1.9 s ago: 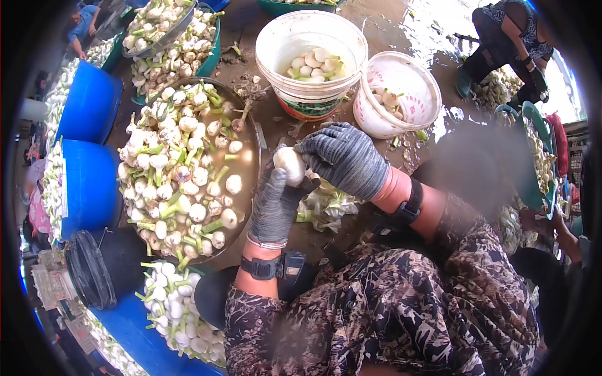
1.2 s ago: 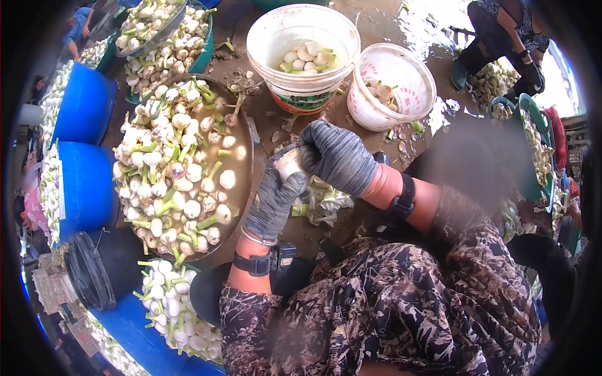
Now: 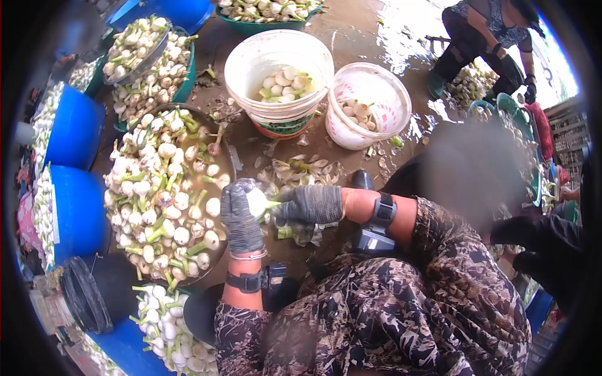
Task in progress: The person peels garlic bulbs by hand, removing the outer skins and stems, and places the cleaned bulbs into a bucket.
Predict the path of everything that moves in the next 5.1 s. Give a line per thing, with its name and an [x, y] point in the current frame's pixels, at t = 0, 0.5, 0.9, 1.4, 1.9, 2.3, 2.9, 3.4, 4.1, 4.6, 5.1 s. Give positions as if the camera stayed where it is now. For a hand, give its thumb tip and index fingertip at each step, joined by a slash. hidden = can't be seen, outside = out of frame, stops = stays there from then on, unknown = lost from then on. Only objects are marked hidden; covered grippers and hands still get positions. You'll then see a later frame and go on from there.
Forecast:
garlic bulb with green stem: [257, 202] [247, 93] hidden hidden hidden hidden hidden hidden hidden hidden hidden
garlic bulb with green stem: [213, 170] [213, 170] [221, 174] [235, 180] [257, 178] [253, 179] [265, 158] [258, 163] [251, 168] [255, 185] [253, 188]
left hand: [241, 191]/[243, 186] [232, 191]/[243, 189] [205, 203]/[218, 200] [220, 194]/[229, 178] [255, 187]/[243, 177] [248, 189]/[239, 174] [243, 192]/[246, 182] [215, 193]/[222, 185] [219, 193]/[231, 189] [252, 197]/[245, 177] [261, 198]/[247, 180]
right hand: [276, 212]/[282, 221] [245, 92]/[245, 100] [224, 191]/[209, 181] [223, 193]/[220, 173] [272, 171]/[277, 166] [270, 172]/[274, 167] [277, 164]/[282, 160] [288, 158]/[297, 154] [259, 167]/[260, 160] [276, 175]/[273, 165] [265, 178]/[270, 174]

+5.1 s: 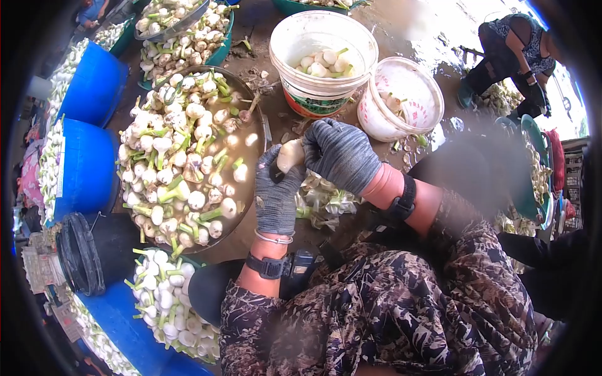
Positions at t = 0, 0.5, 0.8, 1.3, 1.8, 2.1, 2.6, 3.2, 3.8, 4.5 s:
garlic bulb with green stem: [291, 155] [295, 165] [306, 169] [312, 168] [287, 151] [318, 66] hidden hidden hidden hidden
garlic bulb with long green stem: [240, 173] [240, 173] [240, 173] [240, 173] [240, 173] [240, 173] [258, 160] [284, 144] [293, 148] [299, 169]
left hand: [299, 166]/[286, 146] [288, 170]/[293, 142] [322, 179]/[310, 144] [324, 177]/[310, 137] [291, 155]/[283, 139] [307, 160]/[286, 138] [252, 166]/[252, 153] [256, 150]/[278, 138] [305, 150]/[294, 134] [301, 164]/[307, 140]
right hand: [310, 145]/[316, 141] [329, 138]/[325, 125] [324, 160]/[327, 153] [325, 148]/[328, 142] [321, 173]/[322, 150] [321, 75]/[322, 63] [231, 166]/[234, 156] [299, 124]/[294, 120] [322, 125]/[325, 124] [315, 144]/[314, 130]

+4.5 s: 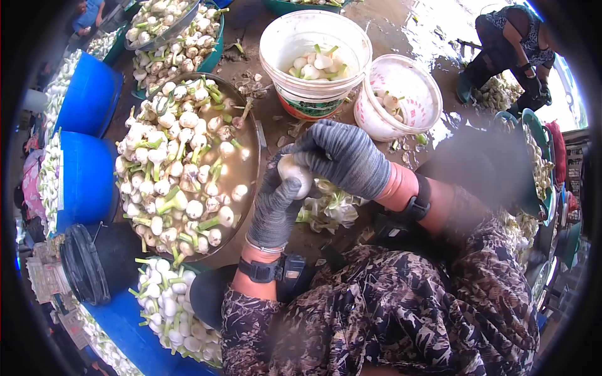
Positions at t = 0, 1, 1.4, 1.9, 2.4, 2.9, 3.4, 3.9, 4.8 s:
garlic bulb with long green stem: [294, 176] [300, 174] [300, 169] [272, 156] [293, 148] [293, 152] [301, 110] hidden hidden
garlic bulb with short green stem: [245, 153] [245, 153] [245, 153] [245, 153] [245, 153] [245, 153] [245, 153] [240, 156] [281, 158]
left hand: [291, 178]/[297, 151] [314, 184]/[300, 150] [304, 178]/[291, 141] [267, 155]/[267, 144] [276, 164]/[260, 149] [249, 154]/[246, 147] [277, 172]/[280, 164] [295, 292]/[306, 259] [274, 166]/[280, 147]
right hand: [305, 156]/[303, 141] [315, 159]/[319, 154] [318, 146]/[322, 145] [317, 181]/[316, 159] [311, 159]/[307, 144] [315, 171]/[304, 154] [322, 130]/[311, 112] [246, 165]/[238, 151] [281, 175]/[270, 146]

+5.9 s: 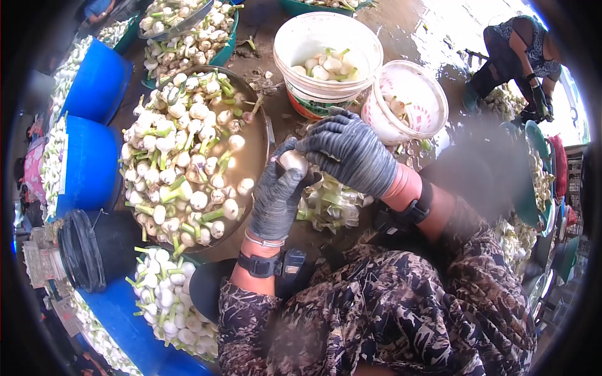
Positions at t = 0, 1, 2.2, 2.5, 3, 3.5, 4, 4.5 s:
garlic bulb with short green stem: [245, 186] [245, 186] [245, 186] [245, 186] [264, 170] [288, 150] [299, 150] [300, 165]
left hand: [291, 165]/[295, 143] [280, 157]/[292, 150] [308, 162]/[308, 158] [278, 168]/[277, 154] [211, 172]/[203, 162] [279, 157]/[274, 141] [289, 151]/[290, 132] [318, 169]/[313, 142]
right hand: [315, 152]/[312, 142] [319, 178]/[322, 179] [395, 88]/[397, 79] [283, 156]/[275, 149] [236, 184]/[234, 168] [294, 154]/[293, 135] [332, 118]/[335, 116] [319, 160]/[322, 152]

